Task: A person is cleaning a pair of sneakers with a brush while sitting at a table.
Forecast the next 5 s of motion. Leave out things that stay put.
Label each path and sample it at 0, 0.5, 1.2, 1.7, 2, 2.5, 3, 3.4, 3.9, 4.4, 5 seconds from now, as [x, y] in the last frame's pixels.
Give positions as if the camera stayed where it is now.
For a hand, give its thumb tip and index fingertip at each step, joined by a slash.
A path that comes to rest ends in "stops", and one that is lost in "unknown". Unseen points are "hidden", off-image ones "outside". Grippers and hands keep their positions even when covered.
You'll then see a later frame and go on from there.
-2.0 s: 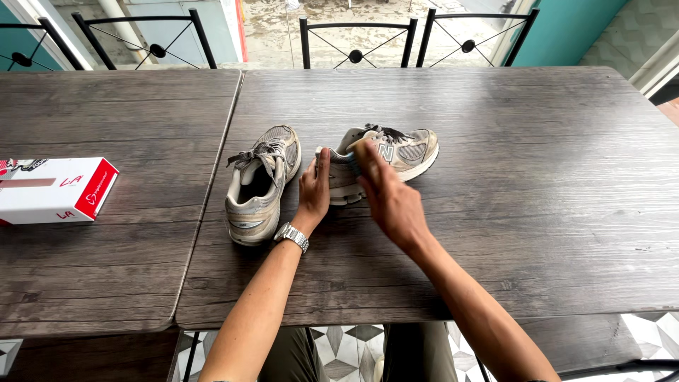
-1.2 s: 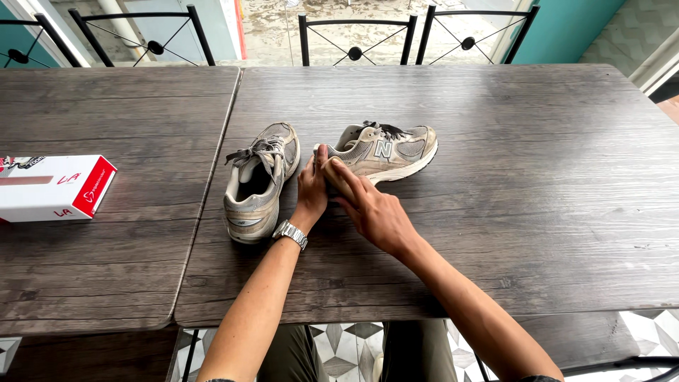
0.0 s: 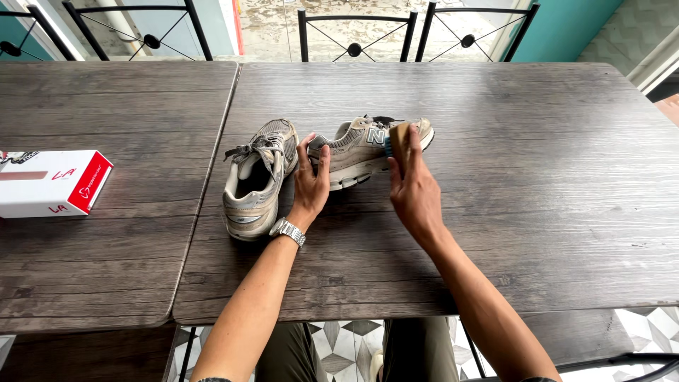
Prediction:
grey and beige sneaker: [368, 150] [368, 151] [365, 159] [370, 149] [364, 150] [368, 151] [368, 151] [369, 153] [369, 153] [371, 157] [368, 164]
wooden brush with blue bristles: [398, 143] [400, 143] [367, 148] [364, 153] [374, 150] [391, 145] [385, 146] [410, 140] [415, 139] [427, 139] [401, 150]
left hand: [326, 146]/[316, 131] [329, 149]/[323, 148] [337, 154]/[328, 143] [325, 152]/[322, 148] [326, 151]/[324, 148] [326, 151]/[323, 148] [331, 152]/[324, 148] [329, 150]/[324, 144] [330, 150]/[323, 143] [331, 154]/[324, 136] [334, 155]/[328, 157]
right hand: [390, 161]/[413, 126] [392, 158]/[412, 120] [365, 170]/[369, 129] [361, 179]/[365, 135] [370, 174]/[382, 134] [381, 165]/[391, 128] [377, 167]/[388, 127] [401, 157]/[417, 125] [409, 156]/[424, 125] [418, 151]/[434, 121] [395, 162]/[400, 128]

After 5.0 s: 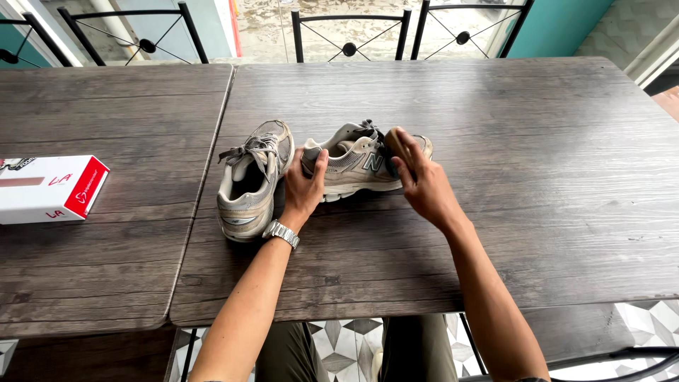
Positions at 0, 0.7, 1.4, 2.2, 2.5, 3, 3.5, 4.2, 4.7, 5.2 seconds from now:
grey and beige sneaker: [364, 162] [361, 158] [355, 153] [363, 151] stops
wooden brush with blue bristles: [395, 147] [432, 137] [370, 152] [408, 138] [339, 172] [337, 170] [341, 164] [383, 138] [390, 137] [400, 137]
left hand: [329, 154]/[323, 156] [321, 145]/[319, 154] [308, 147]/[308, 136] [317, 152]/[316, 143] stops
right hand: [390, 160]/[394, 126] [427, 146]/[441, 118] [364, 174]/[375, 130] [401, 152]/[422, 120] [334, 194]/[334, 151] [335, 192]/[335, 150] [332, 186]/[331, 144] [381, 159]/[389, 121] [386, 158]/[399, 121] [393, 154]/[408, 118]

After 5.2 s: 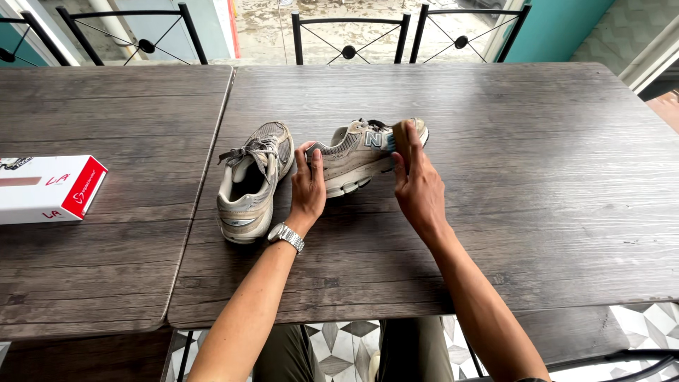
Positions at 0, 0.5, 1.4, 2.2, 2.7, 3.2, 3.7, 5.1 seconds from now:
wooden brush with blue bristles: [401, 140] [393, 142] [386, 143] [358, 137] [364, 143] [350, 152] [344, 156] [363, 143]
right hand: [395, 157]/[409, 121] [389, 159]/[401, 123] [383, 162]/[393, 126] [357, 154]/[358, 116] [358, 165]/[361, 123] [346, 177]/[355, 135] [340, 183]/[347, 136] [358, 166]/[365, 126]

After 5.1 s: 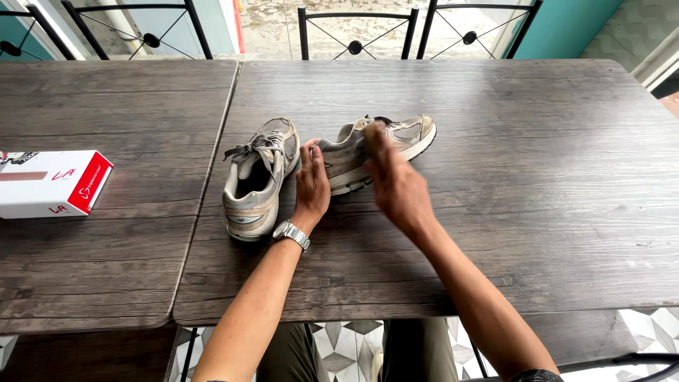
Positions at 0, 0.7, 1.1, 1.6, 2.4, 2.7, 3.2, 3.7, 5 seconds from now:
wooden brush with blue bristles: [371, 141] [340, 156] [349, 158] [368, 143] [344, 160] [399, 136] [398, 136] [402, 136] [388, 137]
left hand: [315, 150]/[321, 141] [312, 152]/[321, 144] [322, 152]/[325, 142] [338, 163]/[329, 143] [330, 159]/[327, 144] [327, 157]/[329, 142] [328, 157]/[330, 139] [328, 157]/[328, 141] [333, 164]/[335, 149]
right hand: [366, 164]/[374, 124] [343, 181]/[338, 143] [350, 187]/[351, 140] [368, 168]/[377, 122] [344, 185]/[346, 139] [393, 151]/[410, 115] [391, 151]/[408, 114] [396, 152]/[413, 117] [384, 153]/[398, 113]

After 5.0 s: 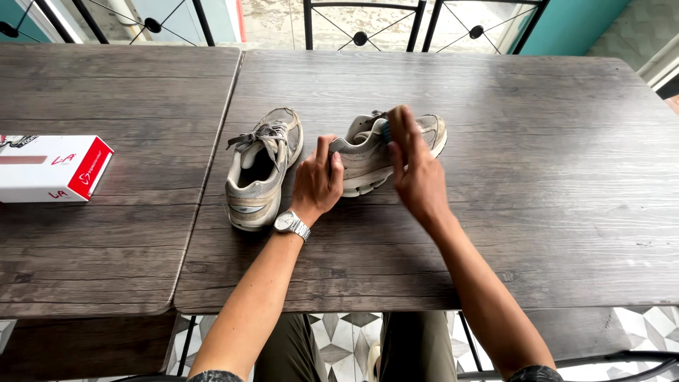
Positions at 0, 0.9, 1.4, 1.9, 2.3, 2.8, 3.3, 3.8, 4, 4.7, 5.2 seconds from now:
grey and beige sneaker: [379, 152] [372, 142] [373, 142] [372, 142] [371, 142] [368, 141] [370, 141] [369, 141] [370, 141] [373, 136] [373, 135]
wooden brush with blue bristles: [394, 128] [409, 123] [402, 126] [401, 126] [370, 138] [376, 134] [385, 132] [386, 130] [387, 132] [360, 145] [365, 143]
left hand: [336, 155]/[338, 140] [323, 144]/[326, 134] stops
right hand: [389, 144]/[404, 104] [403, 142]/[419, 106] [398, 147]/[412, 108] [399, 147]/[412, 108] [369, 161]/[372, 119] [377, 158]/[385, 118] [382, 154]/[389, 112] [384, 154]/[396, 115] [378, 155]/[394, 116] [360, 172]/[367, 129] [365, 168]/[370, 126]

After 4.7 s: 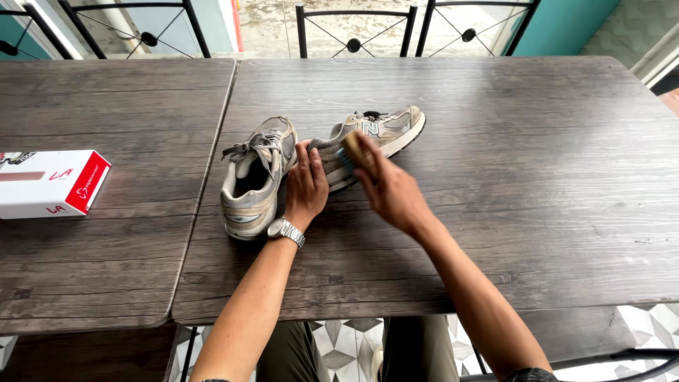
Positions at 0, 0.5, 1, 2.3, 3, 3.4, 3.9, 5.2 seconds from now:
wooden brush with blue bristles: [353, 151] [358, 149] [358, 149] [352, 154] [388, 132] [354, 150] [350, 149] [356, 148]
right hand: [354, 177]/[360, 135] [359, 173]/[362, 131] [361, 177]/[366, 135] [343, 176]/[346, 131] [385, 153]/[394, 115] [356, 172]/[356, 133] [348, 174]/[350, 133] [349, 173]/[350, 132]

